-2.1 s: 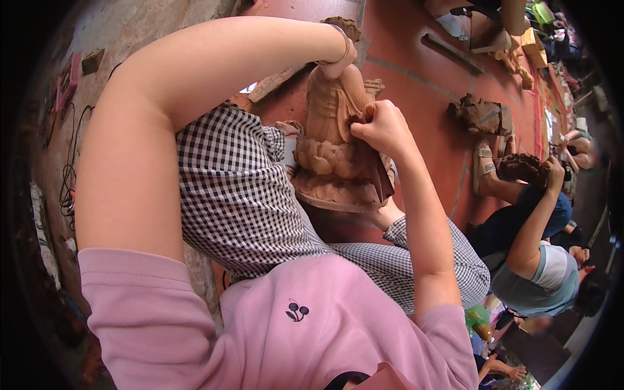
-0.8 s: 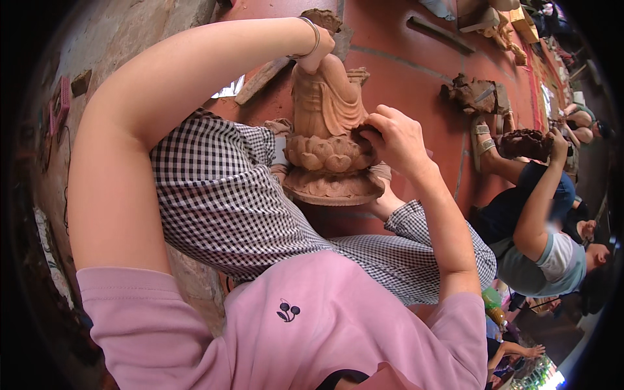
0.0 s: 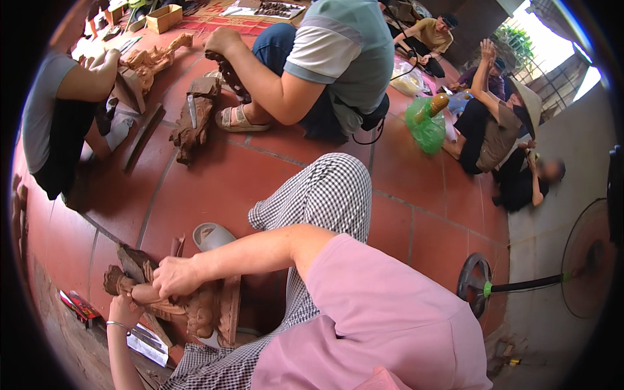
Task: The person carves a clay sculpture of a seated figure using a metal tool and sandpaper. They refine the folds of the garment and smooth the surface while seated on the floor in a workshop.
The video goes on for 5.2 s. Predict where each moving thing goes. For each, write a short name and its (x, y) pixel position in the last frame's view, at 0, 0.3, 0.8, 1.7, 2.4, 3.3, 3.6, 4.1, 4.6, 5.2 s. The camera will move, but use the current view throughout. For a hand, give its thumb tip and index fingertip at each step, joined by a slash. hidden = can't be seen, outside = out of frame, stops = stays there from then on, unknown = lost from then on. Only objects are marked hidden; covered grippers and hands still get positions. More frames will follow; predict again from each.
brown carved seated figure sculpture: (190, 304) (184, 300) (185, 305) (192, 314) (181, 303) (186, 303) (187, 303) (177, 305) (182, 299) (185, 293)
reddish-brown sandpaper sheet: hidden hidden hidden (152, 280) (152, 274) (173, 289) (177, 291) hidden hidden hidden
left hand: (143, 312)/(131, 306) (140, 312)/(129, 308) (142, 312)/(131, 306) (152, 278)/(152, 269) (154, 283)/(146, 273) (174, 298)/(169, 294) (179, 307)/(177, 304) (173, 281)/(168, 275) (173, 276)/(171, 272) (179, 279)/(177, 272)
right hand: (176, 303)/(171, 299) (174, 297)/(168, 291) (172, 307)/(167, 303) (172, 310)/(173, 287) (182, 267)/(180, 257) (185, 276)/(181, 272) (187, 275)/(183, 271) (185, 273)/(179, 265) (182, 265)/(180, 258) (183, 262)/(181, 257)

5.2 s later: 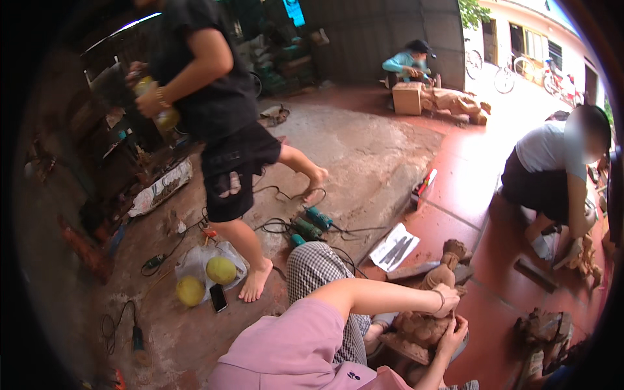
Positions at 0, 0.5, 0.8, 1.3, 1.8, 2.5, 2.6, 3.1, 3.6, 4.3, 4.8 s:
brown carved seated figure sculpture: (429, 312) (431, 309) (432, 309) (431, 311) (436, 310) (436, 313) (437, 313) (438, 313) (437, 315) (441, 310) (442, 310)
reddish-brown sandpaper sheet: hidden (441, 306) (436, 289) (445, 307) (437, 297) (452, 302) (438, 303) (432, 306) (427, 307) (420, 308) (426, 311)
left hand: (442, 311)/(446, 310) (437, 305)/(444, 305) (431, 290)/(444, 288) (439, 304)/(449, 306) (432, 294)/(442, 295) (449, 299)/(451, 298) (433, 301)/(439, 300) (432, 302)/(437, 300) (439, 298)/(441, 298) (425, 301)/(428, 299) (431, 307)/(433, 308)

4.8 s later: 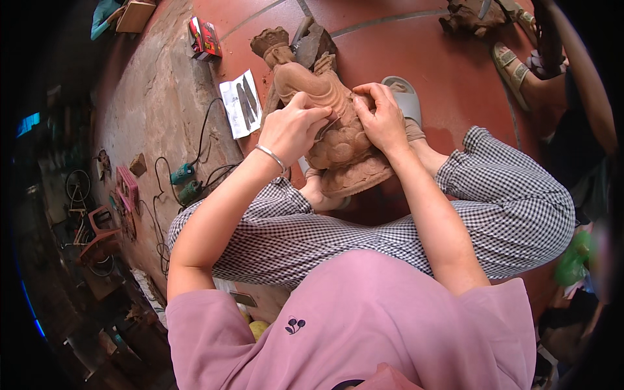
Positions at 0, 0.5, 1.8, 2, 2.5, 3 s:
brown carved seated figure sculpture: (331, 117) (337, 125) (281, 139) stops
reddish-brown sandpaper sheet: (325, 128) (342, 100) (343, 103) (329, 104) (354, 102) (375, 119)
left hand: (324, 119)/(329, 115) (334, 103)/(335, 97) (341, 96)/(326, 79) (352, 100)/(318, 81) (327, 83)/(303, 53) (330, 126)/(352, 112)
right hand: (356, 100)/(359, 92) (355, 99)/(358, 91) (344, 97)/(342, 88) (339, 100)/(342, 98) (380, 74)/(379, 76) (387, 79)/(383, 76)

